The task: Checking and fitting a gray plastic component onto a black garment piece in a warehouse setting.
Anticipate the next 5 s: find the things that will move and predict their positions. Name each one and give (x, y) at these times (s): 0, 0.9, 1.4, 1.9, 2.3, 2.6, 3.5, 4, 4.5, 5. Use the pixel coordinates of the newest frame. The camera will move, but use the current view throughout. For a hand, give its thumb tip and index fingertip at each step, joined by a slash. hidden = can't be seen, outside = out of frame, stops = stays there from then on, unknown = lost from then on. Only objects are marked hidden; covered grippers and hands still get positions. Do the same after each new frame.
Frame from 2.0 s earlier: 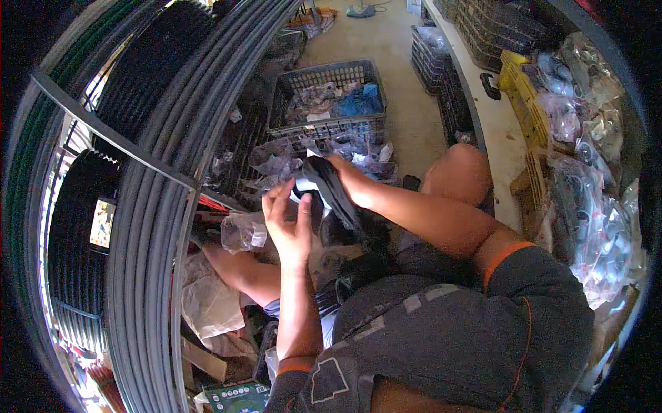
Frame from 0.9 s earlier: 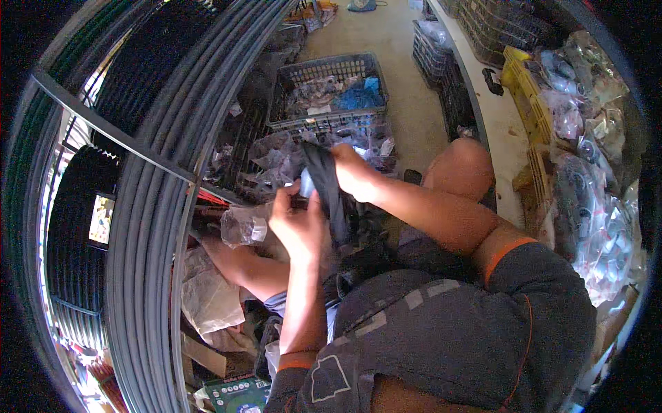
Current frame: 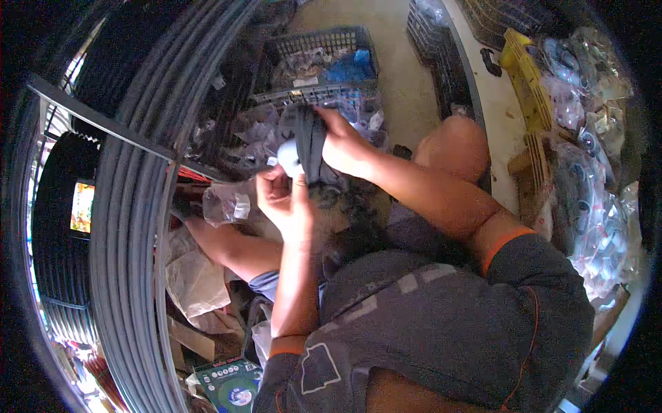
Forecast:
black cloth garment: (309, 142) (412, 76) (370, 78) (305, 136) (306, 142) (333, 151) (331, 165) (345, 176) (306, 152) (342, 183)
gray plastic elbow fitting: hidden hidden hidden (286, 152) (299, 139) (308, 131) (300, 139) (302, 149) (301, 156) (299, 165)
left hand: (297, 170)/(283, 172) (303, 196)/(295, 192) (314, 194)/(311, 192) (268, 140)/(282, 131) (281, 131)/(305, 151) (308, 128)/(305, 130) (306, 138)/(292, 137) (315, 155)/(289, 138) (291, 158)/(315, 158) (313, 165)/(286, 147)
right hand: (297, 132)/(289, 125) (441, 43)/(400, 31) (408, 56)/(366, 46) (305, 133)/(300, 113) (316, 150)/(316, 128) (321, 116)/(316, 117) (309, 123)/(306, 128) (309, 129)/(299, 140) (316, 159)/(317, 139) (300, 146)/(290, 150)

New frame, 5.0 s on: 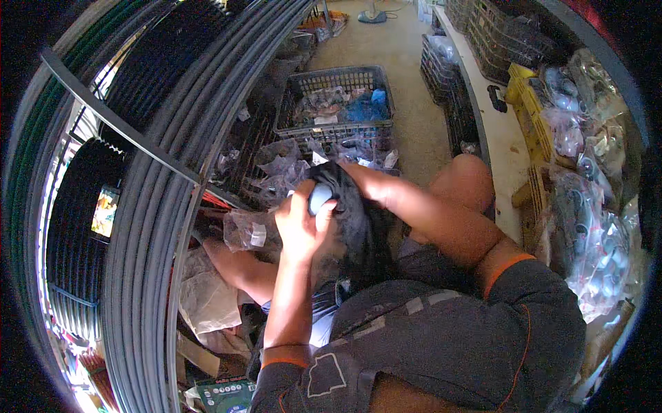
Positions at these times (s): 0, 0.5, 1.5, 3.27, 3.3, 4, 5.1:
black cloth garment: (357, 217) (323, 173) (335, 206) (339, 160) (341, 150) (391, 101) (324, 196)
gray plastic elbow fitting: (320, 198) (305, 164) (305, 188) (220, 214) (218, 219) hidden hidden
left hand: (332, 199)/(309, 182) (323, 202)/(311, 176) (302, 196)/(309, 184) (206, 220)/(214, 222) (206, 222)/(212, 227) (338, 235)/(336, 223) (297, 182)/(304, 176)
right hand: (321, 182)/(312, 185) (318, 183)/(311, 151) (317, 196)/(303, 169) (351, 122)/(327, 130) (359, 110)/(331, 116) (364, 109)/(350, 90) (327, 188)/(313, 166)

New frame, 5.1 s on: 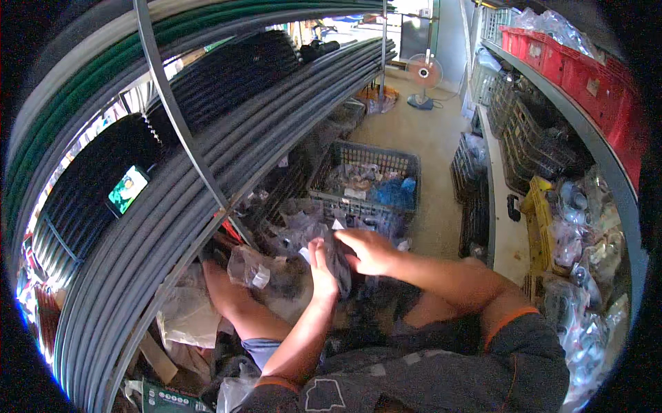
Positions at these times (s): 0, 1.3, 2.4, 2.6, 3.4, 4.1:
black cloth garment: (340, 263) (352, 277) (343, 293) (332, 286) (339, 254) (342, 262)
gray plastic elbow fitting: hidden hidden hidden hidden (326, 232) (323, 252)
left hand: (321, 244)/(328, 241) (332, 255)/(330, 251) (321, 270)/(324, 264) (322, 267)/(341, 263) (318, 261)/(328, 239) (327, 259)/(332, 256)
right hand: (345, 257)/(339, 235) (340, 247)/(335, 246) (330, 264)/(330, 253) (334, 274)/(330, 254) (334, 249)/(334, 223) (336, 267)/(327, 246)

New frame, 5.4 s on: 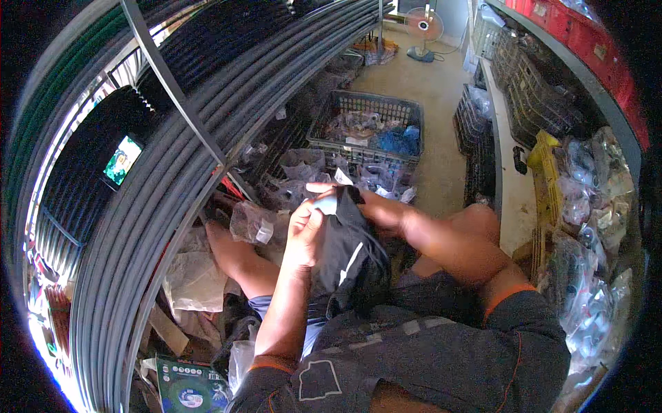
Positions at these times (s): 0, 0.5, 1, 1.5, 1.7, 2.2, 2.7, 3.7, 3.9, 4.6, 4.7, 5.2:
black cloth garment: (352, 248) (359, 203) (406, 149) (427, 152) (421, 158) (424, 157) (443, 147) (349, 215) (354, 209) (361, 209) (364, 206) (354, 218)
gray plastic elbow fitting: (326, 204) (333, 198) (235, 217) (234, 218) (230, 216) hidden hidden hidden hidden hidden hidden hidden
gray plastic elbow fitting: hidden hidden (347, 251) (347, 251) (347, 251) (347, 251) (341, 254) (337, 191) (340, 191) (345, 215) (347, 202) (335, 206)
left hand: (316, 209)/(326, 207) (338, 215)/(340, 208) (234, 215)/(225, 215) (237, 215)/(230, 212) (231, 214)/(223, 210) (261, 206)/(250, 202) (348, 274)/(344, 262) (323, 196)/(330, 189) (337, 195)/(341, 195) (342, 206)/(357, 207) (352, 206)/(360, 207) (342, 201)/(354, 213)
right hand: (341, 217)/(315, 191) (352, 171)/(352, 168) (443, 101)/(420, 99) (463, 103)/(441, 105) (464, 105)/(442, 109) (456, 113)/(436, 112) (426, 113)/(408, 113) (348, 203)/(346, 169) (349, 189)/(345, 171) (357, 191)/(355, 180) (358, 185)/(355, 172) (350, 201)/(343, 185)

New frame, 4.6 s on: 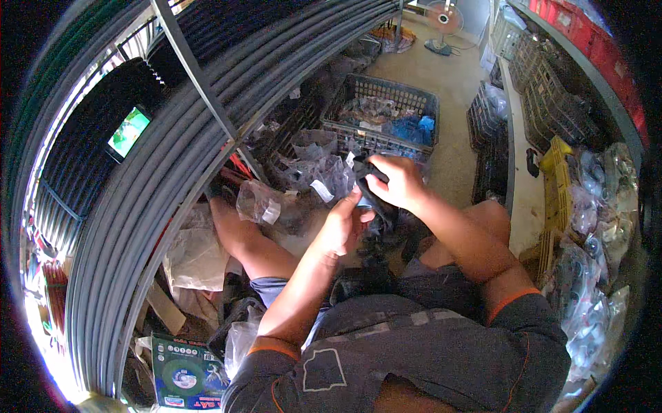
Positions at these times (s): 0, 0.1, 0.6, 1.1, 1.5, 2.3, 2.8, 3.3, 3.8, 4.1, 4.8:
black cloth garment: (375, 194) (378, 192) (367, 203) (373, 205) (385, 159) (373, 205) (361, 185) (367, 207) (379, 184) (413, 145) (449, 118)
gray plastic elbow fitting: (362, 198) (364, 185) (353, 188) (360, 187) (302, 159) (358, 170) (351, 184) (350, 179) (284, 171) (245, 192) hidden
left hand: (356, 189)/(371, 192) (367, 190)/(374, 192) (358, 184)/(367, 198) (365, 199)/(357, 189) (315, 166)/(313, 162) (344, 183)/(347, 185) (345, 187)/(341, 186) (346, 181)/(343, 174) (260, 172)/(261, 172) (237, 191)/(228, 194) (363, 233)/(364, 230)
right hand: (372, 176)/(371, 164) (374, 169)/(372, 156) (365, 185)/(359, 168) (374, 161)/(364, 170) (402, 136)/(379, 135) (369, 159)/(367, 166) (355, 198)/(350, 168) (365, 171)/(358, 178) (388, 135)/(366, 139) (468, 104)/(429, 89) (413, 112)/(411, 88)

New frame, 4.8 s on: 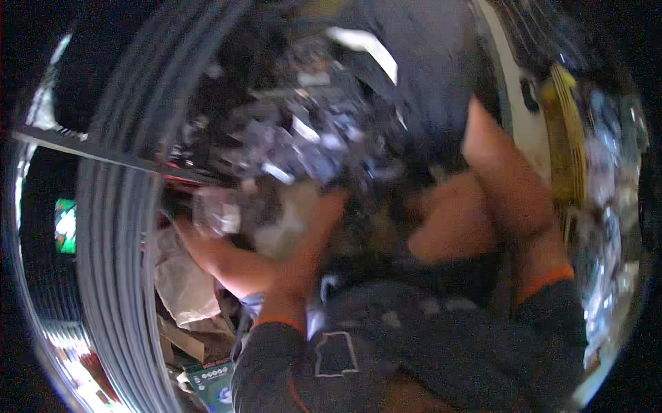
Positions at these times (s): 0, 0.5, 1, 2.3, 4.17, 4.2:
black cloth garment: (419, 77) (406, 65) (331, 144) (349, 188) (319, 132) (320, 132)
gray plastic elbow fitting: hidden (327, 186) (297, 133) (315, 128) (317, 148) (314, 149)
left hand: (341, 201)/(341, 195) (332, 189)/(327, 179) (308, 140)/(293, 111) (302, 127)/(309, 136) (284, 141)/(313, 138) (284, 143)/(315, 141)
right hand: (350, 79)/(336, 37) (350, 50)/(347, 32) (307, 101)/(299, 97) (316, 101)/(307, 115) (312, 137)/(330, 119) (313, 140)/(327, 120)

